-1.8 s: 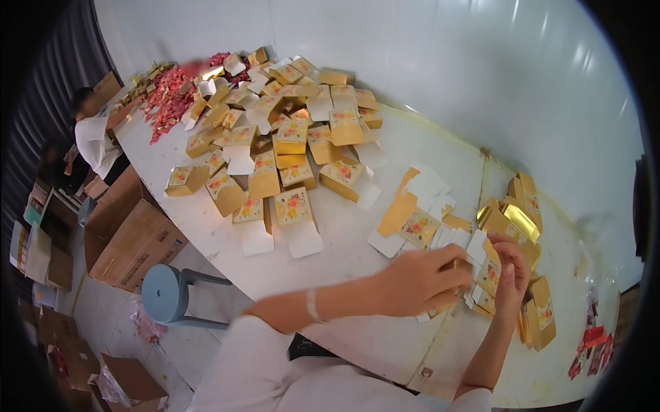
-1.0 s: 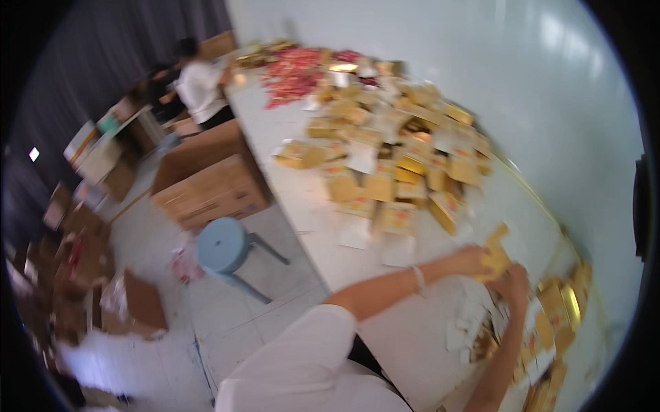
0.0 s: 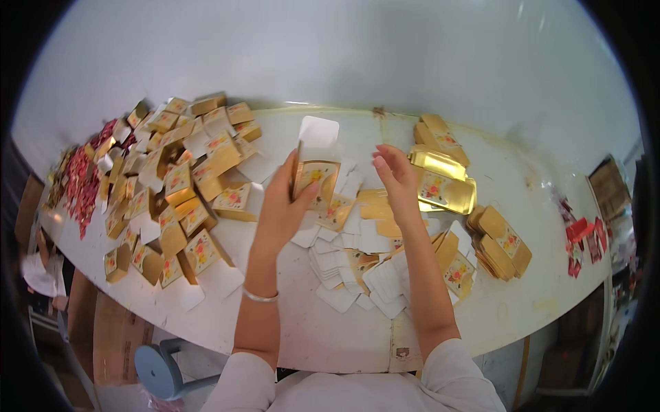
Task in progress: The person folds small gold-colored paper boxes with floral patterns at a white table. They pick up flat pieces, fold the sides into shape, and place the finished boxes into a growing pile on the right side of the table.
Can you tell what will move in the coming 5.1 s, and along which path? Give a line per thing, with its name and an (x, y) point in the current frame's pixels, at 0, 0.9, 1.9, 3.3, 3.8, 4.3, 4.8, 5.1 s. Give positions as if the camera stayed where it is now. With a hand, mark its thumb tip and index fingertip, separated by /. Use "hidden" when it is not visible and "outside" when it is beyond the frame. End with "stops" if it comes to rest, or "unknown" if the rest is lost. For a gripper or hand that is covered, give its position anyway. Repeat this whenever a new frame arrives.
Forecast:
gold floral paper box: (317, 180) (361, 214) (379, 267) hidden hidden hidden hidden hidden
gold floral paper box: (335, 211) (335, 211) (335, 211) (349, 181) (381, 199) (389, 215) (378, 223) (364, 227)
left hand: (316, 186)/(298, 151) (363, 212)/(322, 179) (389, 286)/(384, 280) (352, 205)/(336, 170) (388, 236)/(359, 168) (387, 236)/(377, 196) (384, 221)/(364, 189) (383, 225)/(354, 175)
right hand: (377, 160)/(375, 151) (369, 194)/(354, 178) (439, 174)/(428, 151) (371, 188)/(378, 179) (382, 200)/(392, 207) (428, 182)/(410, 164) (440, 190)/(408, 173) (419, 198)/(394, 184)

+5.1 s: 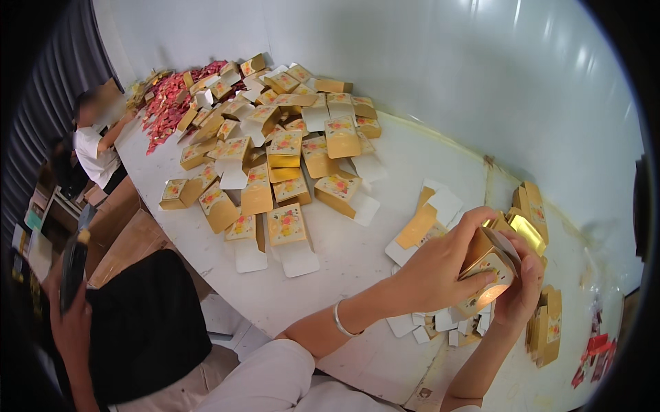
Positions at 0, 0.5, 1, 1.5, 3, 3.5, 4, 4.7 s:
gold floral paper box: (487, 270) (493, 282) (503, 296) hidden hidden hidden hidden hidden
gold floral paper box: (423, 231) (423, 231) (423, 231) (423, 231) (456, 262) (460, 262) (455, 265) hidden
left hand: (493, 274)/(490, 219) (489, 278)/(499, 239) (493, 319)/(498, 306) (365, 153)/(354, 97) (473, 279)/(476, 241) (476, 260)/(478, 208) (479, 262)/(481, 212) (415, 224)/(400, 181)
right hand: (528, 261)/(513, 241) (529, 272)/(518, 242) (569, 303)/(553, 259) (528, 247)/(527, 242) (502, 239)/(493, 228) (497, 263)/(491, 244) (491, 260)/(491, 240) (537, 245)/(537, 230)

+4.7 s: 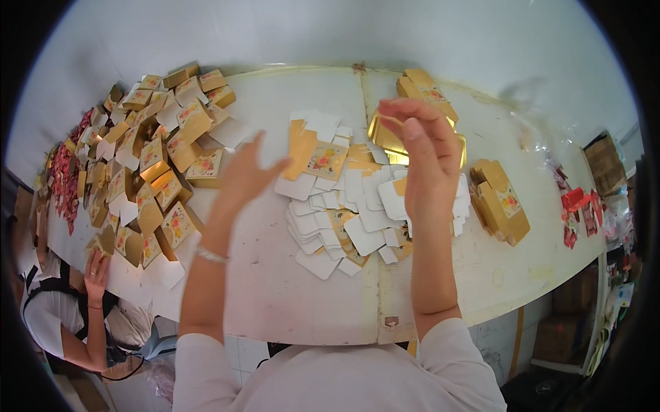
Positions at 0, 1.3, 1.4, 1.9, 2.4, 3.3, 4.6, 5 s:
gold floral paper box: (320, 159) (339, 168) (340, 178) (332, 183) (330, 187) (122, 100) hidden hidden
gold floral paper box: hidden hidden hidden (312, 123) (312, 123) (312, 123) (352, 142) (344, 150)
left hand: (289, 163)/(259, 130) (349, 177)/(323, 134) (346, 182)/(323, 152) (341, 178)/(305, 111) (338, 178)/(312, 119) (121, 119)/(110, 93) (342, 175)/(317, 123) (314, 161)/(275, 107)
right hand: (404, 122)/(396, 105) (370, 121)/(353, 112) (359, 139)/(348, 120) (350, 156)/(331, 144) (349, 158)/(331, 141) (448, 116)/(431, 108) (330, 150)/(350, 144) (371, 110)/(366, 95)

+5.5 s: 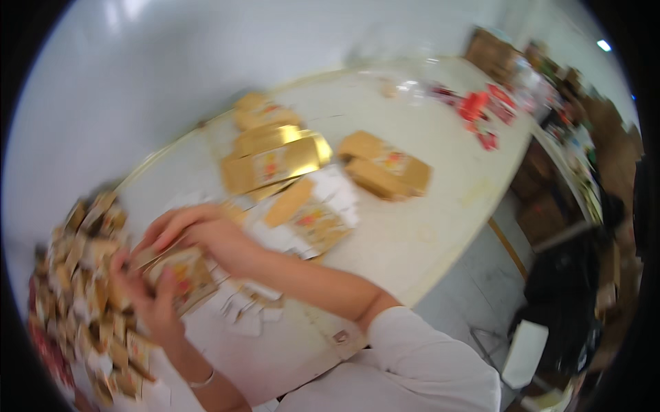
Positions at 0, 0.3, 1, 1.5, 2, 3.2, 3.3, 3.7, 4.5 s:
gold floral paper box: (179, 276) (163, 290) (160, 290) (172, 292) hidden hidden hidden hidden hidden
gold floral paper box: hidden (153, 238) (153, 238) (153, 238) (153, 238) (186, 252) (178, 257) (184, 277) (180, 282)
left hand: (166, 268)/(126, 244) (176, 270)/(136, 232) (176, 274)/(146, 235) (203, 275)/(190, 265) (137, 243)/(107, 233) (207, 256)/(149, 217) (201, 260)/(144, 223) (183, 270)/(151, 253) (182, 273)/(142, 234)
right hand: (185, 245)/(159, 241) (171, 260)/(158, 255) (175, 244)/(163, 238) (178, 230)/(172, 228) (195, 190)/(189, 187) (174, 231)/(179, 213) (186, 189)/(186, 174) (183, 235)/(159, 215) (177, 246)/(156, 244)

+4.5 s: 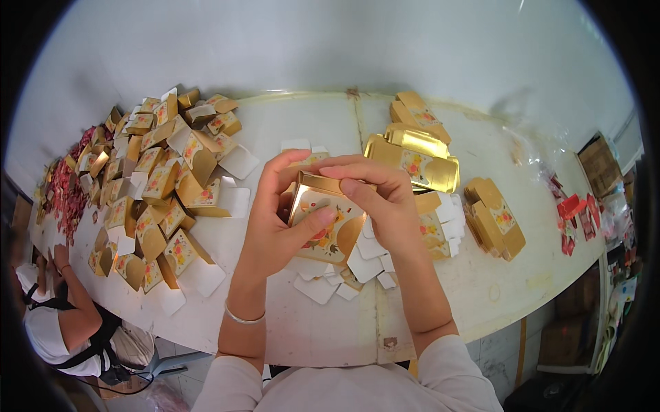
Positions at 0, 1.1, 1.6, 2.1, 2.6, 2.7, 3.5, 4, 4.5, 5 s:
gold floral paper box: (301, 154) (308, 163) (321, 143) (345, 171) (342, 193) (335, 198) (330, 215) (335, 224) (322, 226) (105, 133)
left hand: (332, 212)/(306, 153) (316, 178)/(282, 148) (313, 165)/(299, 150) (340, 200)/(321, 163) (337, 204)/(306, 152) (336, 206)/(313, 168) (333, 213)/(298, 143) (341, 225)/(319, 154) (328, 213)/(319, 178) (139, 140)/(122, 106)
right hand: (343, 185)/(326, 171) (401, 154)/(402, 136) (376, 149)/(378, 135) (350, 165)/(366, 170) (386, 140)/(366, 134) (373, 146)/(349, 145) (354, 187)/(327, 182) (345, 188)/(329, 171) (341, 197)/(334, 188) (454, 145)/(440, 133)

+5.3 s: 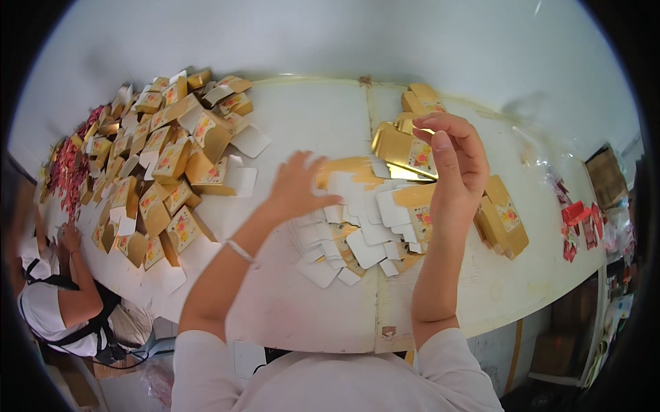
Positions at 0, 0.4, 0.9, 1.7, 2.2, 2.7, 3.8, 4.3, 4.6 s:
gold floral paper box: (421, 216) (440, 218) (446, 177) (439, 137) (454, 137) (392, 138) (381, 202) hidden hidden
gold floral paper box: hidden hidden (440, 208) (440, 208) (440, 208) (440, 208) (440, 208) (440, 208) (421, 219)
left hand: (335, 200)/(321, 156) (430, 232)/(416, 178) (357, 189)/(352, 167) (365, 200)/(331, 128) (354, 189)/(339, 146) (342, 186)/(309, 130) (328, 196)/(320, 182) (372, 224)/(377, 168) (406, 234)/(407, 186)
right hand: (439, 133)/(433, 126) (505, 145)/(498, 135) (470, 140)/(468, 129) (353, 162)/(362, 162) (375, 143)/(361, 126) (362, 165)/(338, 155) (395, 148)/(384, 149) (521, 152)/(509, 146) (538, 169)/(530, 162)

